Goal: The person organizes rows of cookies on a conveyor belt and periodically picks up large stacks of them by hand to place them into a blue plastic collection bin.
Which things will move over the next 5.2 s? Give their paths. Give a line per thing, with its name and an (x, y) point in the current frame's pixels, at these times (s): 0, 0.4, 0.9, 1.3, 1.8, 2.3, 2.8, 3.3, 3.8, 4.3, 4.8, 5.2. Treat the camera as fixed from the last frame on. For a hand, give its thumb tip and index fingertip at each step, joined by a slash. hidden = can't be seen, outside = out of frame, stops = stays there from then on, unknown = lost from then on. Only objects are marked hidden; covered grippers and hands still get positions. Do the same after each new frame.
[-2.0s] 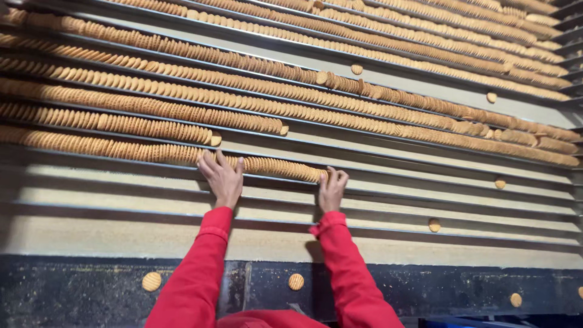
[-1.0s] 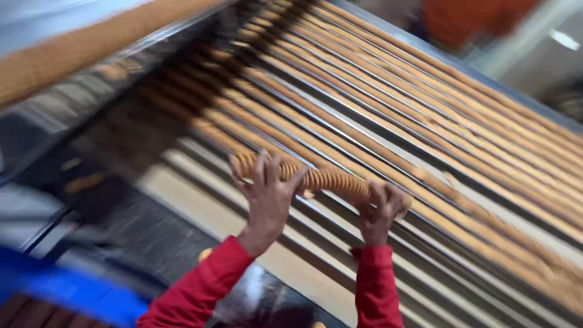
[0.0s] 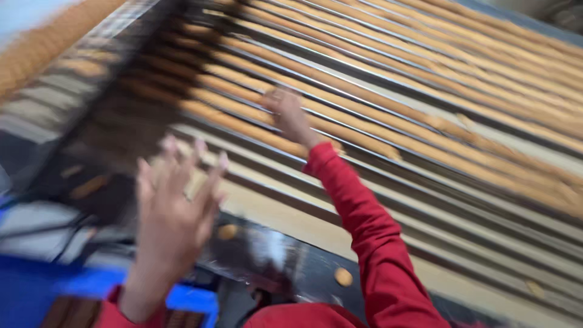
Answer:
stack of round cookies: hidden (381, 140) (393, 137) (396, 142) (374, 159) outside hidden hidden hidden hidden hidden hidden
stack of round cookies: hidden hidden hidden hidden hidden hidden (330, 170) (330, 170) (386, 166) (383, 181) outside outside
left hand: (218, 195)/(220, 161) (373, 212)/(384, 204) (349, 128)/(340, 123) (368, 149)/(365, 139) (342, 165)/(350, 148) outside (224, 253)/(210, 232) (367, 199)/(353, 174) (357, 170)/(357, 154) (364, 186)/(362, 167) outside outside
right hand: (269, 111)/(267, 95) (425, 176)/(432, 170) (422, 174)/(433, 158) (408, 174)/(417, 161) (394, 184)/(403, 165) outside (297, 186)/(290, 175) (431, 199)/(445, 197) (412, 194)/(420, 181) (398, 207)/(407, 190) (30, 29)/outside outside

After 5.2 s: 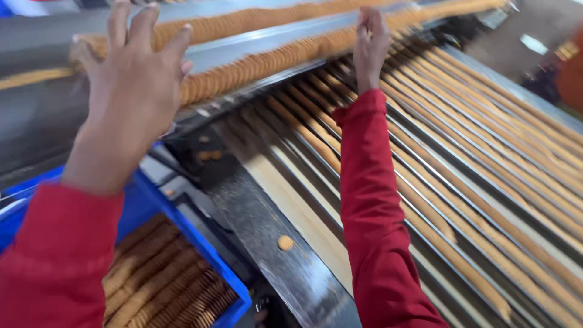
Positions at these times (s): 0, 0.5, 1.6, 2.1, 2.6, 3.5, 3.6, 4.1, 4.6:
stack of round cookies: hidden (435, 239) (429, 241) (342, 193) (77, 130) hidden hidden hidden hidden
left hand: (191, 71)/(190, 37) (408, 288)/(414, 268) (421, 235)/(422, 221) (328, 209)/(321, 193) (77, 175)/(54, 146) (432, 243)/(427, 214) (433, 211)/(419, 187) (437, 215)/(442, 203) (436, 221)/(445, 208)
right hand: (359, 26)/(358, 18) (474, 267)/(482, 271) (443, 265)/(453, 258) (379, 204)/(399, 187) unknown

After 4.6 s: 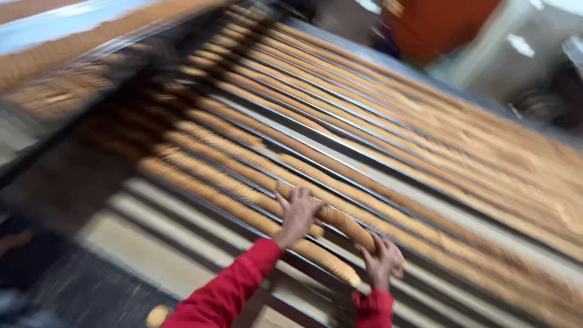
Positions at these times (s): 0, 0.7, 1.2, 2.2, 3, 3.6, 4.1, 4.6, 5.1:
stack of round cookies: (339, 220) outside hidden hidden hidden hidden hidden hidden hidden
stack of round cookies: hidden hidden hidden (299, 216) (313, 255) hidden hidden hidden hidden
stack of round cookies: hidden hidden hidden hidden hidden hidden hidden (346, 216) (327, 202)
left hand: (317, 220)/(322, 205) outside (183, 320)/(198, 285) (273, 190)/(267, 188) (289, 257)/(291, 235) unknown
right hand: (359, 244)/(373, 229) outside (243, 275)/(240, 267) (349, 244)/(354, 239) (326, 271)/(338, 251) outside (238, 275)/(233, 266) (401, 250)/(416, 248) (369, 244)/(386, 226)

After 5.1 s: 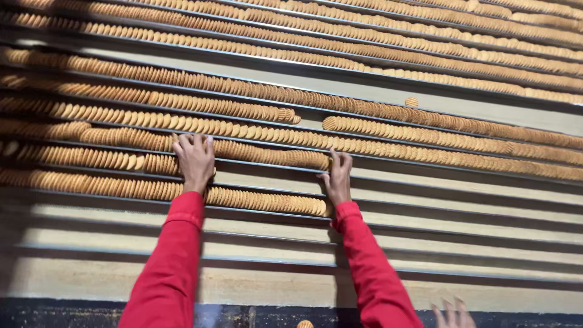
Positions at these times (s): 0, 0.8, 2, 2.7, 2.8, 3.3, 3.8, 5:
stack of round cookies: (258, 154) (241, 193) hidden hidden hidden hidden hidden hidden
stack of round cookies: hidden hidden (276, 207) (310, 206) (309, 202) (320, 202) (290, 224) hidden
left hand: (210, 135)/(199, 135) (225, 199)/(217, 173) (221, 323)/(222, 291) (270, 196)/(258, 182) (274, 200)/(265, 181) (302, 213)/(294, 192) (255, 260)/(254, 235) outside
right hand: (322, 173)/(332, 149) (288, 193)/(293, 172) (276, 216)/(278, 205) (366, 227)/(382, 196) (355, 225)/(365, 195) (354, 219)/(358, 198) (333, 240)/(336, 217) (265, 316)/(261, 302)

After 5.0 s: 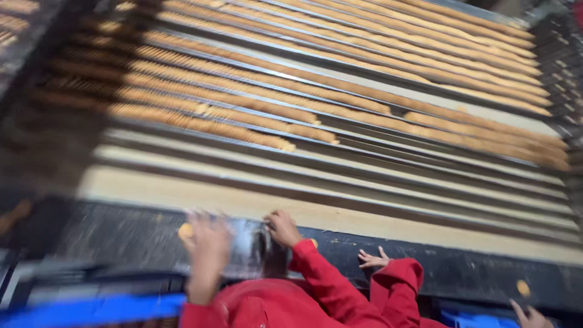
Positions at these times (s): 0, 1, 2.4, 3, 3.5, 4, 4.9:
stack of round cookies: (282, 127) (292, 98) (89, 155) outside hidden hidden hidden
stack of round cookies: hidden hidden hidden hidden (322, 138) (343, 131) (340, 138)
left hand: (230, 231)/(222, 207) (258, 113)/(239, 106) (118, 159)/(99, 130) outside (303, 198)/(303, 181) (333, 130)/(323, 112) (334, 142)/(324, 130)
right hand: (268, 228)/(265, 218) (316, 131)/(319, 129) (206, 131)/(205, 99) outside (326, 158)/(329, 150) (380, 135)/(383, 132) (354, 149)/(362, 138)

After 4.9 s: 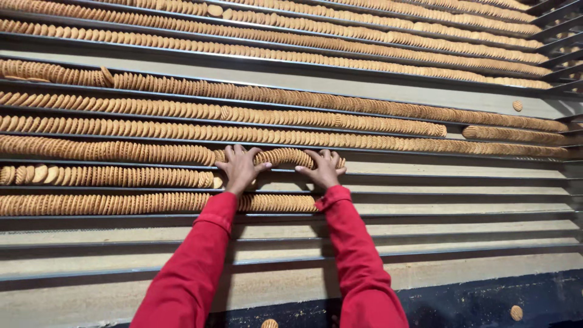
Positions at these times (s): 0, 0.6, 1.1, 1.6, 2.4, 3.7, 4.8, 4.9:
stack of round cookies: (281, 157) (275, 188) outside hidden hidden hidden hidden hidden
stack of round cookies: hidden hidden hidden hidden (229, 177) (231, 194) hidden hidden
left hand: (270, 168)/(257, 152) (240, 199)/(249, 183) outside unknown
right hand: (297, 172)/(307, 154) (299, 204)/(301, 181) outside unknown

